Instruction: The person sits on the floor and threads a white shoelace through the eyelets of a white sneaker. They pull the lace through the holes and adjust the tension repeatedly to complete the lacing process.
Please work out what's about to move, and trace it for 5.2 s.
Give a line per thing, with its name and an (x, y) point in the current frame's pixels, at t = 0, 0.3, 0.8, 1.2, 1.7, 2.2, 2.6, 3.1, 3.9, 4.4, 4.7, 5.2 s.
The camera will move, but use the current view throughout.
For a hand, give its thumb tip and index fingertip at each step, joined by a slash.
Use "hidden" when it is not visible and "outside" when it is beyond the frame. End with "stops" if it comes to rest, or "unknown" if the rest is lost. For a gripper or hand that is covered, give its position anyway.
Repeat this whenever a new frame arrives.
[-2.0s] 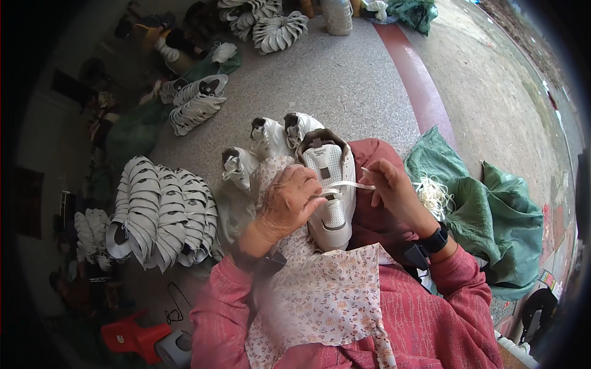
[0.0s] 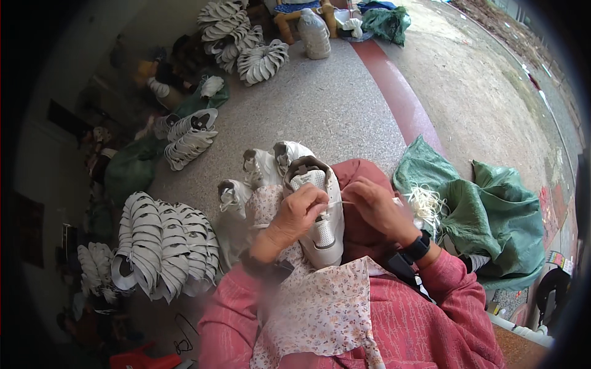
flat white shoelace: (332, 203) (330, 208) (334, 211) (335, 211) (332, 212) (321, 209) (319, 207) (322, 208) (314, 214) (321, 217) (324, 213) (324, 214)
left hand: (323, 208)/(323, 200) (323, 200)/(322, 193) (326, 207)/(326, 204) (328, 207)/(327, 203) (331, 208)/(331, 204) (151, 160)/(151, 161) (261, 193)/(256, 184) (316, 210)/(307, 201) (288, 188)/(285, 174) (321, 203)/(326, 185) (323, 203)/(327, 184) (327, 204)/(320, 193)
right hand: (352, 196)/(351, 192) (343, 209)/(342, 207) (341, 209)/(341, 210) (343, 205)/(335, 183) (340, 210)/(339, 192) (334, 204)/(334, 191) (355, 200)/(351, 189) (343, 194)/(326, 189) (343, 198)/(332, 191) (335, 218)/(332, 213) (345, 209)/(333, 204) (339, 209)/(343, 207)

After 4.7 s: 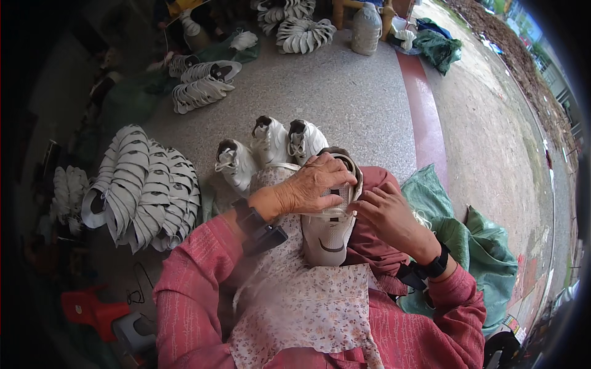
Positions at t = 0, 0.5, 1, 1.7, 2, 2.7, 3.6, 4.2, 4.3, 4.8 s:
flat white shoelace: (339, 213) (339, 214) (331, 214) (326, 212) (327, 209) (331, 212) (325, 213) (320, 214) stops
left hand: (340, 202)/(351, 185) (344, 204)/(340, 191) (339, 197)/(325, 193) (301, 208)/(303, 217) (290, 201)/(307, 201) (168, 170)/(176, 167) (234, 190)/(242, 196) (308, 213)/(306, 210) stops
right hand: (362, 216)/(353, 208) (355, 214)/(362, 214) (370, 212)/(366, 200) (344, 195)/(349, 191) (350, 190)/(352, 190) (455, 181)/(448, 194) (333, 216)/(330, 210) (329, 219)/(324, 215) stops

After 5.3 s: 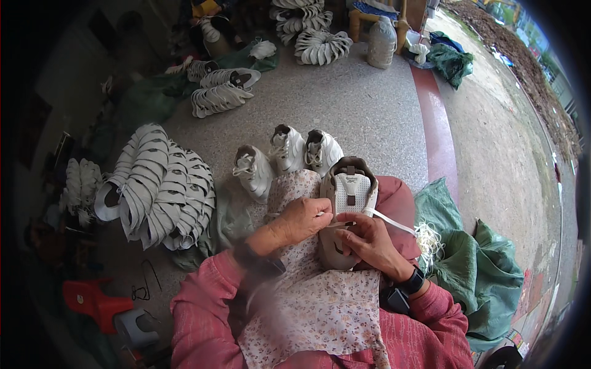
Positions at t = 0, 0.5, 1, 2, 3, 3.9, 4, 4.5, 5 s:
flat white shoelace: (340, 219) (342, 220) (345, 219) (364, 221) (352, 222) (366, 239) (382, 225) (359, 214) (350, 214)
left hand: (331, 216)/(327, 213) (330, 216)/(337, 202) (335, 225)/(330, 213) (346, 233)/(344, 222) (350, 232)/(350, 217) (384, 253)/(383, 248) (362, 217)/(361, 221) (173, 186)/(178, 203) (220, 216)/(207, 198)
right hand: (342, 231)/(339, 221) (356, 209)/(359, 184) (350, 220)/(353, 204) (434, 144)/(427, 151) (527, 150)/(526, 150) (557, 238)/(560, 221) (559, 228)/(561, 214) (521, 169)/(519, 164) (507, 173)/(506, 175)

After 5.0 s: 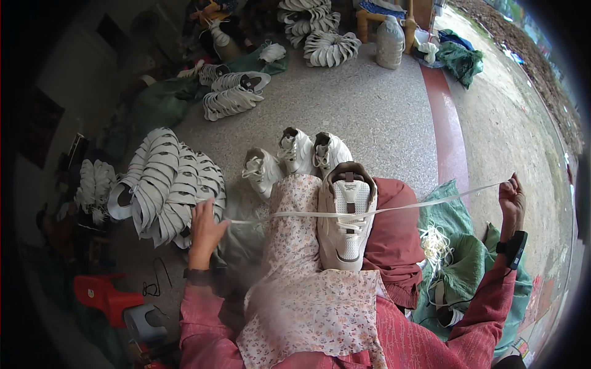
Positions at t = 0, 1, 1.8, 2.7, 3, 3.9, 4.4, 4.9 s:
flat white shoelace: (349, 218) (355, 226) (342, 237) (348, 218) (358, 217) (359, 220) (361, 221) (364, 222)
left hand: (225, 218)/(212, 200) (353, 225)/(341, 216) (368, 315)/(363, 303) (236, 216)/(238, 202) (340, 215)/(346, 210) (356, 213)/(359, 207) (358, 213)/(357, 209) (360, 217)/(360, 213)
right hand: (514, 175)/(513, 176) (375, 283)/(365, 275) (345, 233)/(337, 232) (482, 212)/(478, 210) (489, 234)/(489, 233) (373, 219)/(372, 223) (371, 220)/(374, 215) (371, 222)/(372, 198)

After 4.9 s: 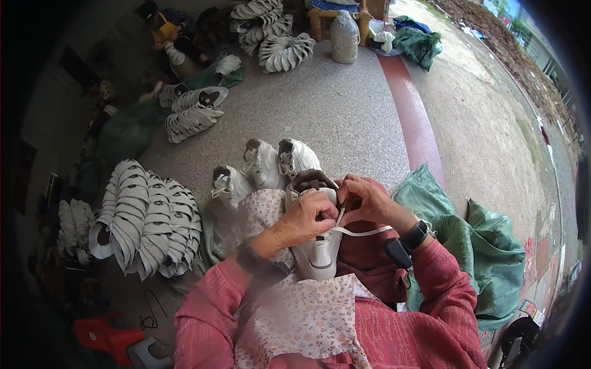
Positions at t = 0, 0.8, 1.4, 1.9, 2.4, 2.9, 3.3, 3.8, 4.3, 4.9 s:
flat white shoelace: (336, 227) (318, 222) (321, 229) (321, 228) (320, 227) (317, 227) (311, 229) (311, 226) stops
left hand: (332, 223)/(331, 219) (173, 168)/(170, 165) (316, 215)/(315, 203) (326, 201)/(315, 208) (323, 209)/(310, 210) (316, 181)/(312, 187) (275, 240)/(292, 243) (235, 227)/(252, 242) (158, 203)/(164, 198) (193, 206)/(201, 211)
right hand: (344, 225)/(341, 202) (345, 208)/(341, 190) (339, 227)/(335, 222) (346, 224)/(337, 221) (339, 225)/(341, 220) (353, 218)/(349, 208) (324, 208)/(329, 202) (453, 187)/(442, 195) (385, 205)/(384, 200) (317, 217)/(315, 213)

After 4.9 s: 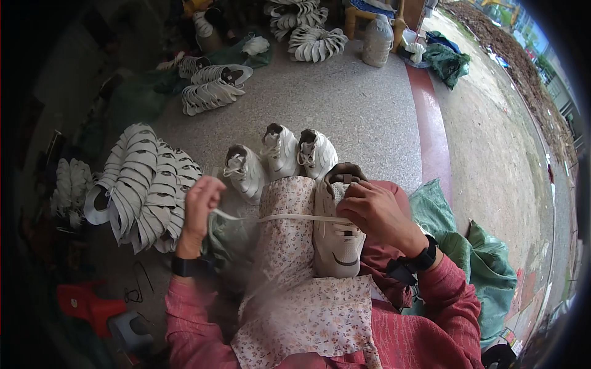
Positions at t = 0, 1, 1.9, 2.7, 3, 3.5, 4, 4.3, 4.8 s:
flat white shoelace: (339, 220) (333, 219) (350, 221) (351, 215) (344, 215) (351, 216) (376, 232) (355, 224) (353, 222)
left hand: (212, 181)/(220, 188) (328, 217)/(321, 217) (329, 221)/(339, 203) (340, 229)/(336, 218) (336, 230)/(333, 221) (352, 207)/(355, 198) (171, 155)/(186, 178) (84, 189)/(85, 194) (310, 199)/(312, 196)
right hand: (347, 212)/(345, 208) (339, 218)/(339, 209) (388, 168)/(386, 164) (487, 135)/(485, 139) (498, 140)/(499, 143) (539, 148)/(534, 134) (458, 185)/(448, 178) (372, 219)/(374, 217) (502, 211)/(498, 222)

